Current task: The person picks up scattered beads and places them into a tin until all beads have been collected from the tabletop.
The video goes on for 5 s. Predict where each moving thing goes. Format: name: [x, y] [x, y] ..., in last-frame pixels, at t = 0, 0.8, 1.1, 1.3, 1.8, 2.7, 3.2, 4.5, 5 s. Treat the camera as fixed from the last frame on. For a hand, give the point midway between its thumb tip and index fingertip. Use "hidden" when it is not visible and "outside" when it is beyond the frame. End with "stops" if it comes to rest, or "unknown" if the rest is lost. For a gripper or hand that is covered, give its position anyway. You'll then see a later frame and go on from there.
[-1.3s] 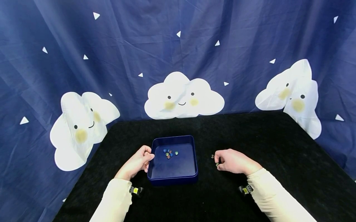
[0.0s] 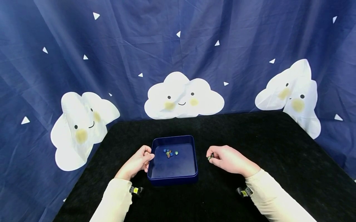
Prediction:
green-yellow glass bead: [209, 158] [197, 166] [195, 166] [194, 165] [191, 171] hidden hidden hidden hidden
right hand: [209, 160] [196, 167] [194, 167] [193, 166] [193, 166] [214, 150] [224, 150] [232, 155] [243, 174]

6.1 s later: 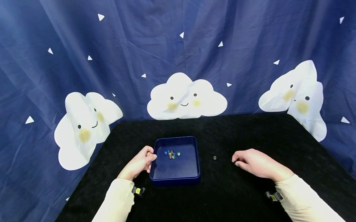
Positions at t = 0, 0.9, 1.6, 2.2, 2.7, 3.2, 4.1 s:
dark blue glass bead: [234, 162] [206, 160] [186, 170] [157, 162] hidden hidden hidden
right hand: [235, 164] [204, 161] [199, 158] [216, 153] [216, 158] [216, 162] [214, 157]

